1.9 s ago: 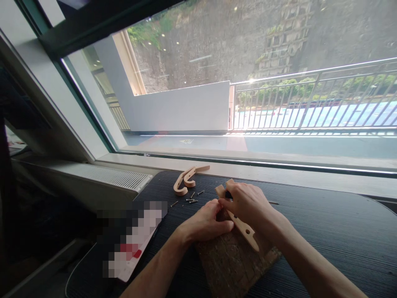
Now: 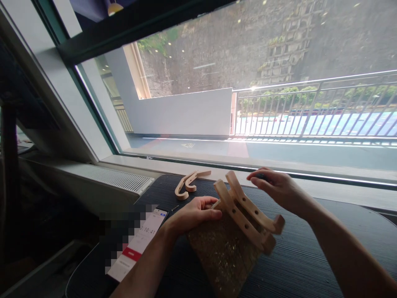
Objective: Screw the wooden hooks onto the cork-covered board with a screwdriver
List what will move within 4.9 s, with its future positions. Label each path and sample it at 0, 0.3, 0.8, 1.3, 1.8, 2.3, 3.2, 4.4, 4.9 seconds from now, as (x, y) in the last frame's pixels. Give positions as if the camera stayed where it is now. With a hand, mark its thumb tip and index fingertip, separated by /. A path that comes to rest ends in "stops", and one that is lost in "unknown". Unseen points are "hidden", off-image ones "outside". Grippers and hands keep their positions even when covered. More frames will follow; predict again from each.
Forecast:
cork-covered board with two wooden hooks attached: (228, 240) (225, 195) (214, 191) (213, 192) (212, 192) (212, 192) (201, 185) (196, 182) (200, 185)
screwdriver with black and red handle: (264, 175) (281, 165) (232, 185) (229, 187) (228, 187) (224, 188) (215, 189) (217, 199) (220, 202)
left hand: (223, 214)/(228, 206) (213, 197)/(211, 186) (210, 194)/(206, 182) (211, 194)/(208, 182) (210, 193)/(208, 183) (210, 193)/(208, 181) (203, 190)/(195, 177) (199, 191)/(189, 179) (201, 195)/(190, 178)
right hand: (253, 178)/(250, 183) (273, 168)/(276, 165) (231, 191)/(229, 184) (228, 192)/(223, 185) (228, 194)/(225, 184) (225, 194)/(221, 186) (229, 197)/(213, 189) (215, 201)/(217, 206) (215, 200)/(214, 196)

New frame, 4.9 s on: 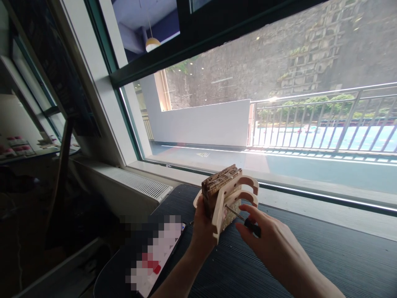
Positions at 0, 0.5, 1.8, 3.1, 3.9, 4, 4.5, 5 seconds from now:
screwdriver with black and red handle: (246, 223) (247, 224) (246, 210) (239, 214) (242, 214) stops
left hand: (226, 213)/(212, 192) (227, 210)/(217, 194) (221, 209)/(210, 194) (222, 206)/(211, 195) (220, 207)/(208, 194) stops
right hand: (241, 221)/(239, 215) (245, 228)/(236, 202) (246, 213)/(250, 214) (243, 221)/(240, 216) (242, 217)/(244, 213) (244, 219)/(243, 211) (244, 222)/(243, 213) (244, 219)/(246, 213)

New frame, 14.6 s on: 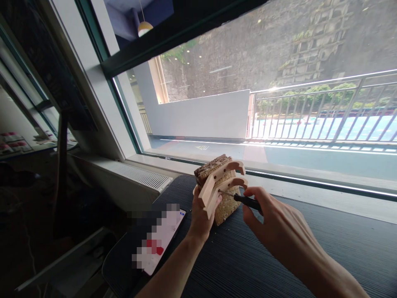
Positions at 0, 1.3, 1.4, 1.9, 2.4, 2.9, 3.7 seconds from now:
cork-covered board with two wooden hooks attached: (218, 190) (218, 189) (221, 192) (245, 219) (245, 219) (248, 227) (252, 246)
screwdriver with black and red handle: (241, 199) (241, 204) (249, 201) (267, 191) (264, 193) (266, 193) (267, 204)
left hand: (221, 195)/(208, 181) (221, 196)/(209, 183) (219, 194)/(209, 182) (231, 202)/(227, 192) (231, 202)/(226, 192) (235, 206)/(231, 195) (242, 221)/(235, 205)
right hand: (245, 206)/(246, 200) (243, 204)/(250, 217) (250, 200)/(255, 214) (258, 199)/(256, 190) (259, 200)/(256, 194) (261, 202)/(259, 196) (267, 213)/(271, 214)

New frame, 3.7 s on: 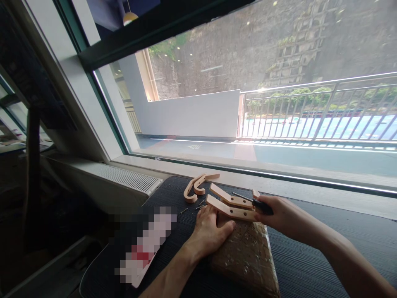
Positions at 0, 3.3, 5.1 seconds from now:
cork-covered board with two wooden hooks attached: (243, 245) outside outside
screwdriver with black and red handle: (256, 204) (327, 243) (312, 242)
small metal screw: (184, 210) hidden (239, 216)
left hand: (232, 222)/(225, 206) (186, 211)/(186, 213) (225, 228)/(234, 226)
right hand: (256, 213)/(260, 213) (313, 246)/(308, 243) (304, 245)/(302, 241)

